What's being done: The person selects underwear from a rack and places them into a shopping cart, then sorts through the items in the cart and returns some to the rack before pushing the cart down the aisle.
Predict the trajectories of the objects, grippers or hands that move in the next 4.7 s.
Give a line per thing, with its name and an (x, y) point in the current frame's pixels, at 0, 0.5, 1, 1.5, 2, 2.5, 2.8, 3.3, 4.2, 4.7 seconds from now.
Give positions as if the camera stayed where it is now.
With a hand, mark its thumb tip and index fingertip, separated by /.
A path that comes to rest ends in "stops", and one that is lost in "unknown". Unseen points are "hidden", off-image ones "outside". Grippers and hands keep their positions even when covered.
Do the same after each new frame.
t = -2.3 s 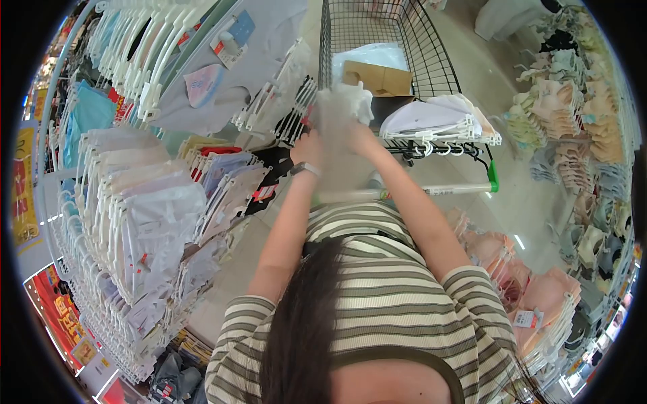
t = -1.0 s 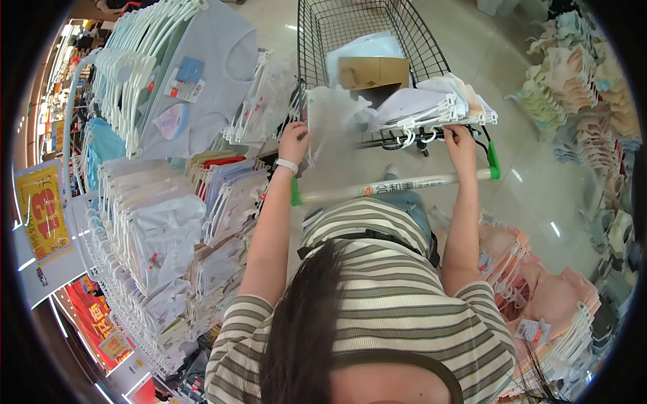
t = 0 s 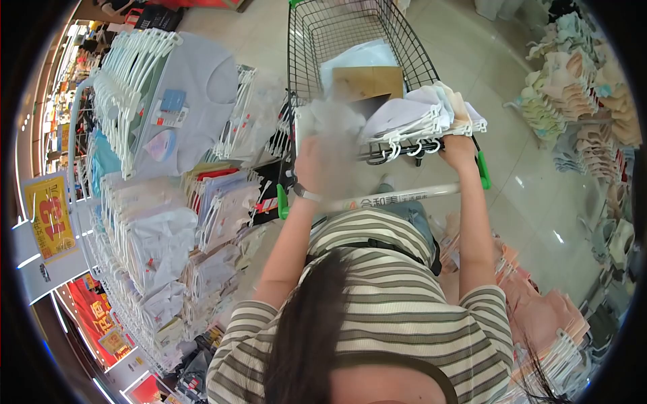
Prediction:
wire shopping cart with green corners: (362, 83) (361, 74) (341, 47) (334, 31) (325, 21) (307, 20) (289, 19) (267, 20) (237, 20) (229, 26)
left hand: (331, 153)/(324, 140) (362, 151)/(358, 127) (333, 112)/(327, 110) (333, 83)/(326, 81) (341, 56)/(333, 54) (331, 42)/(323, 43) (316, 29)/(307, 32) (280, 9)/(276, 15) (242, 3)/(242, 7) (242, 5)/(239, 10)
right hand: (441, 149)/(444, 144) (441, 120)/(442, 114) (418, 87)/(421, 78) (407, 55)/(411, 47) (403, 22)/(408, 23) (381, 2)/(382, 1) outside outside outside outside

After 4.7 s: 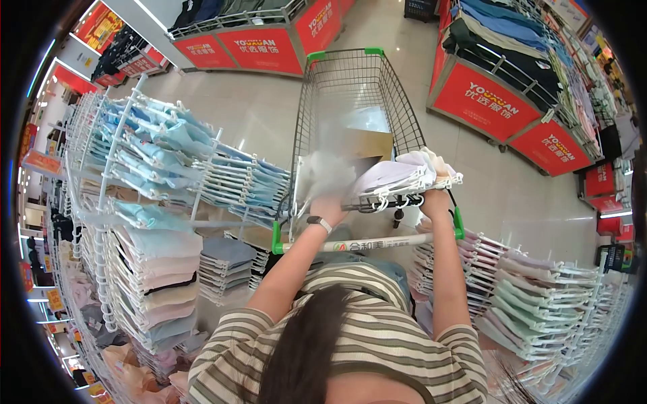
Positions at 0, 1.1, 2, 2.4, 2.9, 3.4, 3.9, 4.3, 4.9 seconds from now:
wire shopping cart with green corners: (357, 136) (308, 80) (277, 60) (267, 61) (247, 65) (221, 66) (205, 63) (198, 60) (191, 60)
left hand: (349, 208)/(342, 200) (326, 137)/(320, 136) (310, 89)/(303, 92) (302, 81)/(296, 88) (280, 78)/(274, 84) (249, 76)/(244, 79) (226, 70)/(222, 74) (217, 67)/(213, 71) (207, 64)/(204, 70)
right hand: (423, 197)/(425, 196) (386, 106)/(389, 102) (345, 56)/(348, 55) (332, 53)/(334, 52) (310, 50)/(310, 49) (278, 46)/(278, 44) (251, 44)/(252, 42) (241, 41)/(243, 40) (231, 42)/(232, 41)

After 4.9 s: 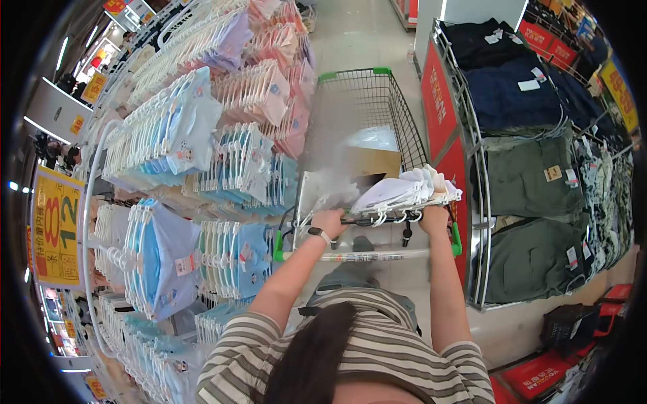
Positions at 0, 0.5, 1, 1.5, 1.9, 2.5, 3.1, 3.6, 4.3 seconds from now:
wire shopping cart with green corners: (364, 151) (356, 112) (351, 83) (356, 57) (358, 47) (355, 29) (348, 15) (346, 8) (334, 0)
left hand: (351, 221)/(340, 219) (346, 170)/(340, 166) (342, 127)/(336, 126) (348, 97)/(345, 94) (358, 78)/(350, 79) (357, 48)/(351, 48) (346, 25)/(342, 25) (345, 22)/(340, 22) (343, 10)/(338, 12)
right hand: (423, 218)/(426, 217) (417, 166)/(421, 166) (408, 129)/(413, 128) (407, 95)/(411, 95) (410, 79)/(413, 80) (403, 58)/(406, 58) (390, 38)/(393, 38) (386, 25)/(389, 25) (375, 9)/(377, 9)

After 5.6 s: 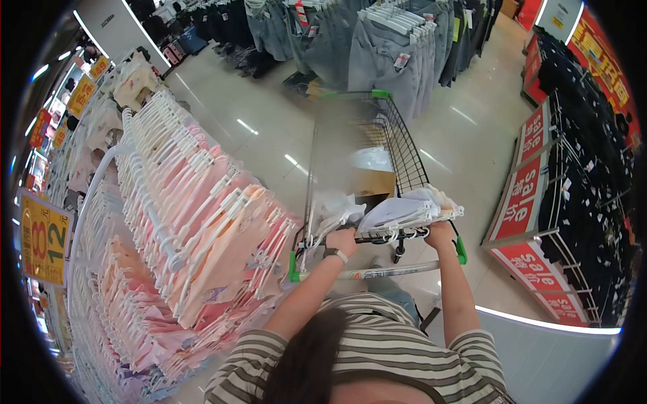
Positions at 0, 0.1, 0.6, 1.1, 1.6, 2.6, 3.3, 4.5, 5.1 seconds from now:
wire shopping cart with green corners: (364, 174) (363, 167) (351, 149) (329, 130) (304, 112) (271, 85) (248, 88) (197, 115) (179, 126)
left hand: (358, 241)/(352, 236) (361, 236)/(355, 230) (368, 210)/(360, 207) (353, 181)/(343, 182) (330, 148)/(322, 153) (295, 106)/(289, 112) (278, 100)/(272, 106) (229, 108)/(226, 112) (209, 113)/(208, 118)
right hand: (429, 233)/(428, 230) (430, 221)/(429, 217) (424, 182)/(425, 179) (402, 153)/(402, 152) (374, 124)/(377, 122) (329, 86)/(331, 85) (299, 77)/(301, 76) (240, 86)/(241, 86) (214, 95)/(214, 95)

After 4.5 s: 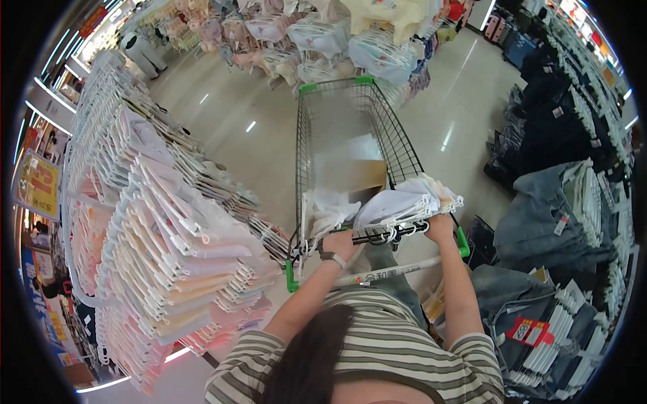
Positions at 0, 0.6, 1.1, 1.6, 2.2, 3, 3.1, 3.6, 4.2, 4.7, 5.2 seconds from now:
wire shopping cart with green corners: (354, 165) (333, 128) (322, 116) (302, 109) (274, 96) (241, 80) (238, 77) (227, 70) (212, 66) (200, 66) (194, 65)
left hand: (356, 245)/(351, 238) (356, 193)/(347, 193) (348, 174)/(339, 174) (331, 157)/(322, 160) (295, 131)/(292, 134) (259, 106)/(255, 110) (256, 102)/(251, 106) (244, 94)/(239, 96) (225, 84)/(221, 87) (209, 81)/(206, 84) (201, 77)/(198, 79)
right hand: (427, 225)/(429, 223) (415, 165)/(415, 164) (398, 140)/(398, 139) (378, 124)/(380, 123) (344, 102)/(347, 99) (301, 79)/(305, 77) (296, 75)/(299, 74) (280, 62)/(281, 63) (260, 58)/(261, 58) (241, 57)/(242, 55) (232, 56)/(234, 54)

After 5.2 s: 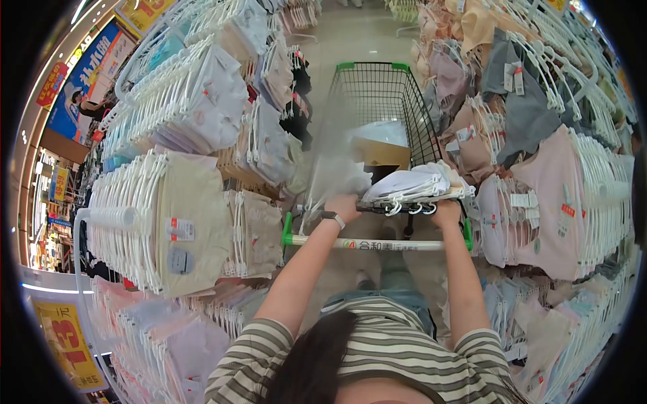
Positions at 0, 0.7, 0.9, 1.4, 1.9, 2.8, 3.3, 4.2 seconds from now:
wire shopping cart with green corners: (376, 144) (382, 94) (382, 86) (372, 64) (362, 46) (353, 31) (346, 17) (341, 15)
bunch of white underwear on hangers: (341, 179) (341, 179) (341, 179) (341, 179) (341, 179) (341, 179) (341, 179) (329, 33)
left hand: (359, 211)/(354, 205) (376, 145)/(367, 143) (377, 134)/(369, 133) (371, 101)/(362, 101) (360, 73)/(355, 74) (355, 53)/(349, 50) (353, 44)/(349, 45) (327, 44)/(324, 50)
right hand: (433, 209)/(439, 209) (438, 147)/(442, 145) (438, 136)/(442, 134) (428, 106)/(431, 106) (413, 79)/(417, 78) (400, 48)/(403, 47) (388, 21)/(389, 20) (330, 34)/(332, 37)

